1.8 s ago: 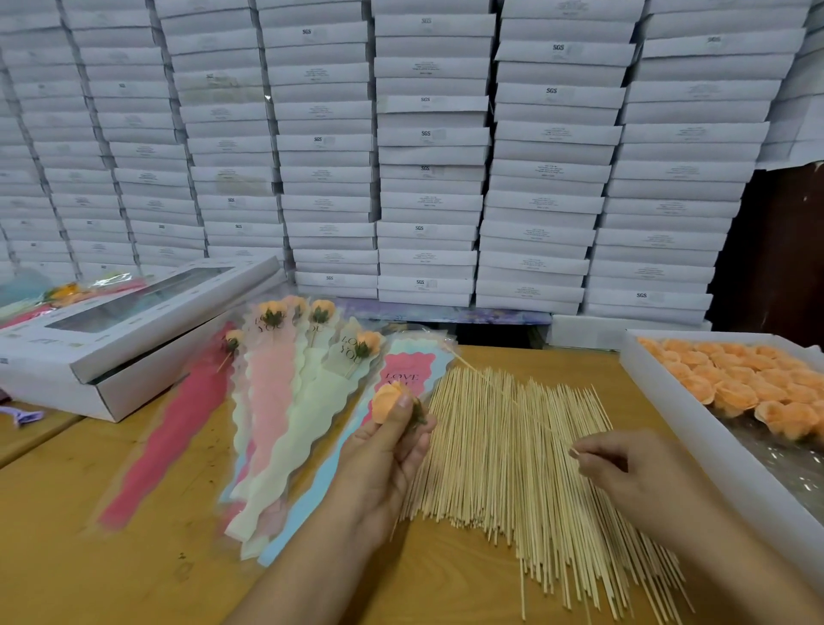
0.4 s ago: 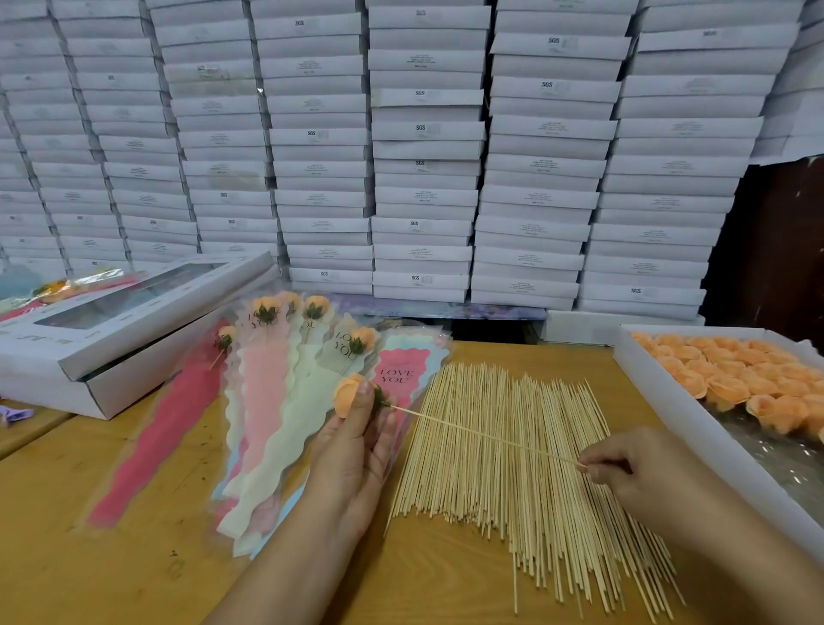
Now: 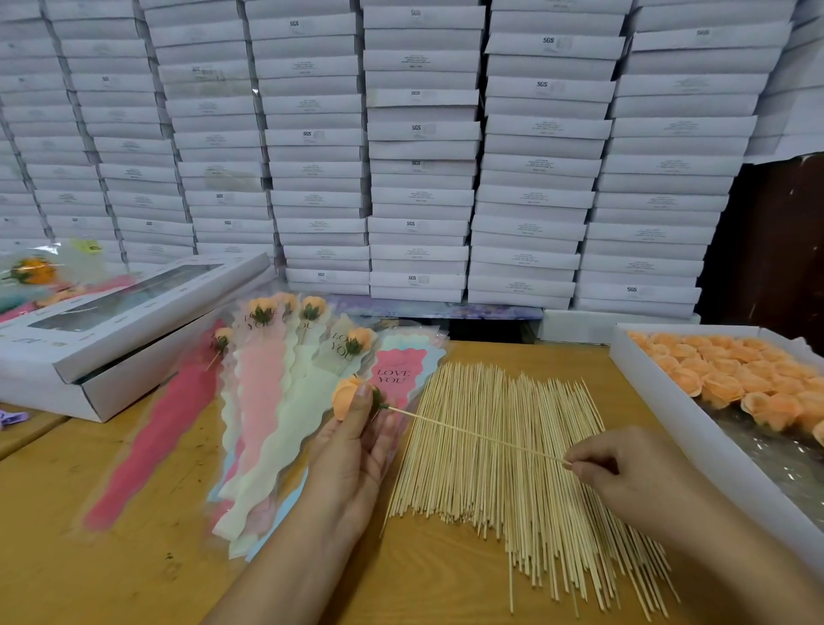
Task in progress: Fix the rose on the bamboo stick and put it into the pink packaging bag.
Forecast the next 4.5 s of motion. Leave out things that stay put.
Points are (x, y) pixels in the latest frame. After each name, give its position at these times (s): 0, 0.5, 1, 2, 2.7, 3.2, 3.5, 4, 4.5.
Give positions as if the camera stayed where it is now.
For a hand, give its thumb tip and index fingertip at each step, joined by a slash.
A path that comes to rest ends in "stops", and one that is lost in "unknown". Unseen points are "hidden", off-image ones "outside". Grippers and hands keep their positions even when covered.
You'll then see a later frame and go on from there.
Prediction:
orange rose head: (354, 398) (353, 400) (352, 404) (354, 405) (358, 362) (519, 275) (536, 276) stops
bamboo stick: (484, 437) (484, 431) (484, 431) (484, 437) (480, 438) (549, 405) (556, 408) (558, 402) (555, 401)
pink packaging bag: (395, 380) (395, 380) (395, 380) (395, 380) (395, 380) (395, 380) (395, 380) (395, 380) (361, 467)
left hand: (373, 391)/(383, 392) (372, 395)/(381, 392) (372, 395)/(380, 394) (375, 395)/(385, 393) (380, 387)/(390, 384) (406, 418)/(413, 413) (366, 425)/(366, 410) (372, 413)/(333, 420) (380, 426)/(346, 411)
right hand: (569, 464)/(562, 480) (557, 450)/(561, 466) (551, 453)/(555, 456) (551, 458)/(556, 476) (538, 491)/(538, 500) (552, 464)/(540, 457) (557, 462)/(544, 460) stops

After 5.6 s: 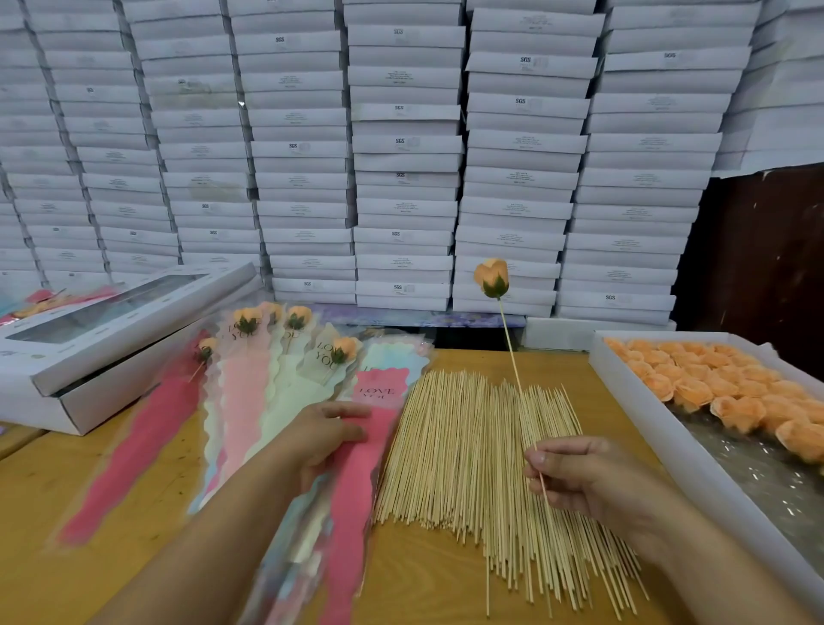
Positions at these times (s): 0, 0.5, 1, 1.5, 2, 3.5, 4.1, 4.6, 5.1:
orange rose head: (492, 277) (473, 280) (503, 292) (448, 280) (471, 268) (486, 265) (555, 206) (558, 184) (524, 210)
bamboo stick: (524, 407) (510, 414) (538, 439) (499, 441) (503, 417) (512, 411) (544, 350) (535, 333) (510, 356)
pink packaging bag: (355, 479) (486, 519) (526, 532) (495, 521) (473, 515) (464, 534) (458, 544) stops
left hand: (366, 436)/(373, 414) (473, 505)/(494, 496) (504, 570)/(525, 573) (480, 425)/(491, 445) (467, 460)/(478, 451) (477, 476)/(461, 457) (488, 492)/(466, 456) (484, 488)/(463, 458) (479, 477)/(464, 460)
right hand: (529, 468)/(518, 467) (516, 478)/(501, 471) (529, 462)/(513, 450) (499, 484)/(486, 484) (504, 477)/(490, 475) (512, 470)/(499, 461) (530, 372)/(528, 370) (521, 350)/(519, 349) (496, 376)/(497, 375)

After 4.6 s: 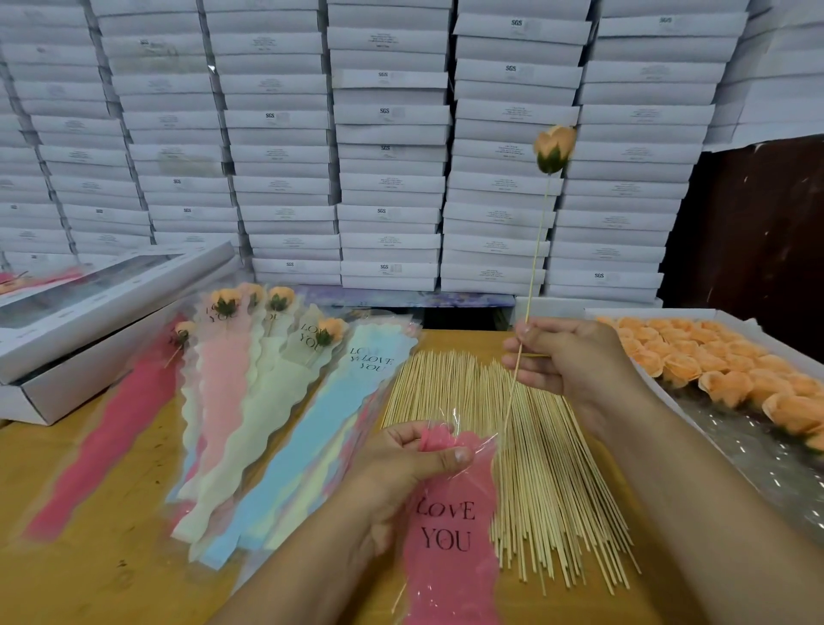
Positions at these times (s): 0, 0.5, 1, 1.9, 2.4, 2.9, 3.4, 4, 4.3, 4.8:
orange rose head: (554, 149) (518, 179) (506, 190) (520, 212) (473, 254) (503, 268) (474, 317) (481, 336) (476, 351) (484, 366)
bamboo stick: (528, 309) (503, 334) (489, 344) (492, 368) (468, 425) (487, 431) (475, 467) (483, 475) (476, 488) (479, 496)
pink packaging bag: (451, 531) (449, 530) (447, 529) (462, 528) (462, 524) (471, 525) stops
left hand: (476, 469)/(454, 439) (471, 458)/(455, 441) (461, 427)/(463, 435) (490, 475)/(471, 439) (481, 463)/(474, 435) (496, 498)/(482, 449) (491, 478)/(484, 444) (498, 486)/(484, 449) (490, 478)/(478, 438) (495, 485)/(487, 450)
right hand: (513, 327)/(511, 326) (488, 354)/(488, 354) (475, 367)/(475, 364) (490, 333)/(485, 335) (460, 387)/(454, 391) (492, 329)/(486, 338) (467, 383)/(460, 393) (472, 373)/(467, 387) (464, 388)/(460, 395) (473, 402)/(468, 410)

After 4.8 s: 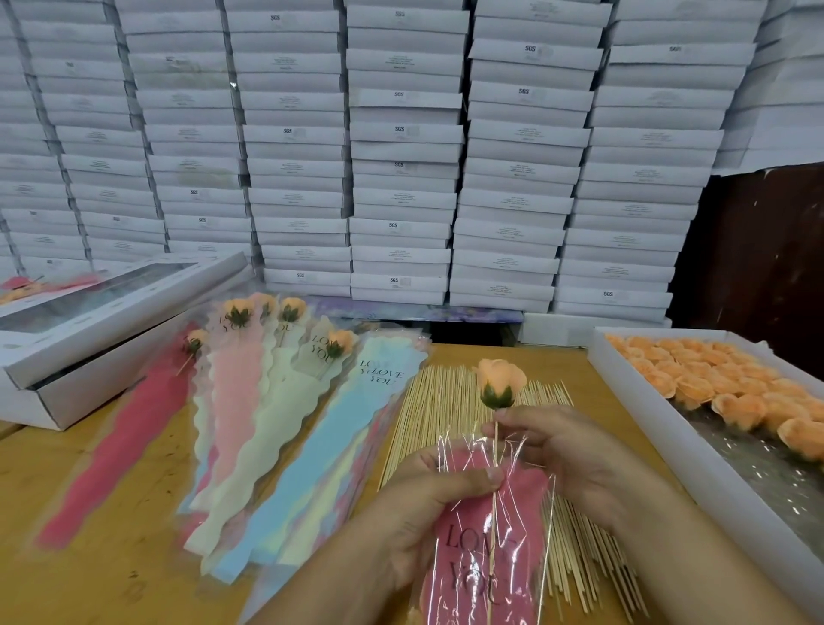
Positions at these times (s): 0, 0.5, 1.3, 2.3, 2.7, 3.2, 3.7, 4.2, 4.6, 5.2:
orange rose head: (500, 383) (498, 406) (491, 437) (485, 488) (484, 492) (472, 520) (439, 462) (489, 397) (526, 379) (514, 342)
bamboo stick: (494, 515) (494, 522) (481, 538) (471, 570) (469, 576) (464, 596) (479, 555) (501, 502) (516, 467) (511, 434)
pink packaging bag: (487, 541) (489, 539) (481, 540) (470, 550) (468, 551) (462, 553) (474, 536) (496, 509) (504, 492) (502, 473)
left hand: (513, 504)/(504, 468) (516, 508)/(498, 466) (499, 459)/(482, 450) (488, 456)/(470, 436) (491, 458)/(479, 446) (481, 458)/(473, 443) (424, 410)/(428, 410) (477, 440)/(483, 434) (514, 529)/(517, 513) (519, 523)/(519, 500)
right hand: (489, 419)/(483, 427) (502, 390)/(490, 381) (504, 408)/(481, 417) (503, 411)/(466, 407) (485, 431)/(474, 408) (479, 432)/(462, 424) (455, 522)/(452, 522) (482, 455)/(471, 450) (506, 419)/(496, 419) (502, 428)/(496, 422)

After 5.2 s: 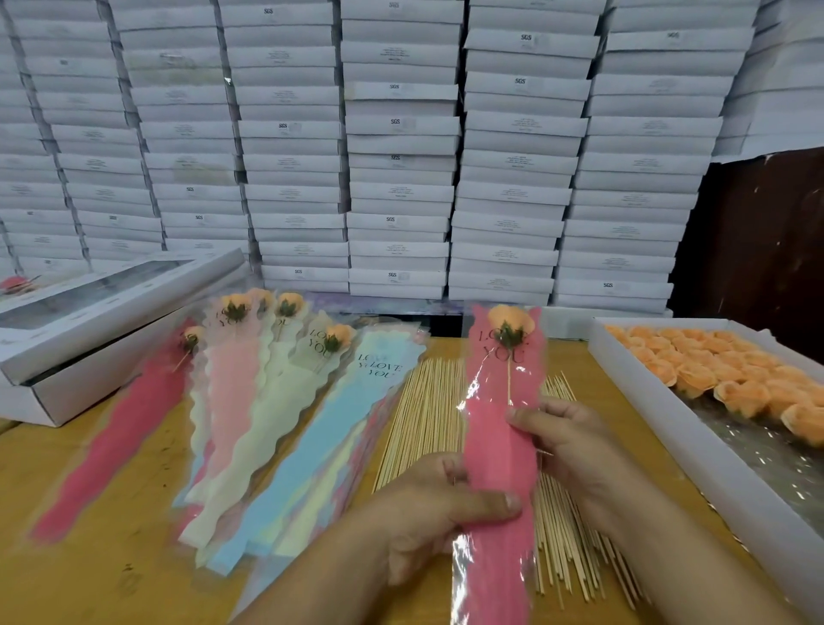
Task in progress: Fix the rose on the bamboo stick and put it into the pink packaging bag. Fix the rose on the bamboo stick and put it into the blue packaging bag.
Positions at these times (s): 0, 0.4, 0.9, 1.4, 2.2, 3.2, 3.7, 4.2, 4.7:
orange rose head: (510, 325) (543, 316) (518, 299) (291, 201) (176, 339) stops
bamboo stick: (509, 419) (530, 414) (504, 382) (263, 281) (152, 378) stops
pink packaging bag: (500, 457) (513, 456) (489, 441) (240, 349) (107, 431) stops
left hand: (518, 511)/(519, 488) (517, 528)/(516, 504) (502, 503)/(499, 475) (254, 373)/(260, 366) (119, 444)/(73, 421) (486, 487)/(476, 462) (477, 485)/(476, 460) unknown
right hand: (500, 416)/(495, 410) (525, 401)/(517, 395) (562, 375)/(534, 386) (550, 394)/(534, 394) (553, 391)/(536, 391) (551, 397)/(534, 395) (559, 382)/(545, 373) unknown

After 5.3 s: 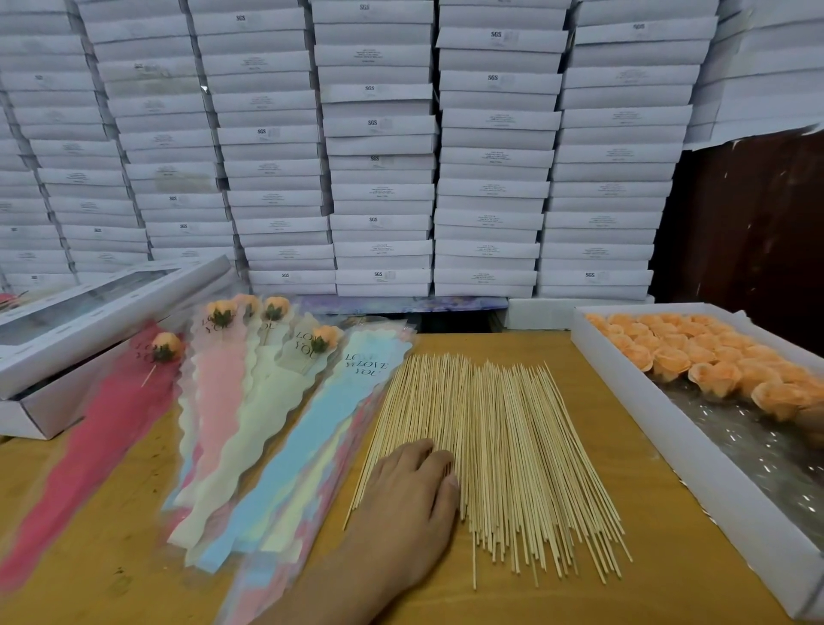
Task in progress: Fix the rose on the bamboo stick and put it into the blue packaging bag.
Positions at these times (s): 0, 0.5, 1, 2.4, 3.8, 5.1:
orange rose head: hidden hidden (482, 434) (430, 427) (372, 396) (377, 393)
bamboo stick: hidden hidden hidden hidden (481, 385) (539, 382)

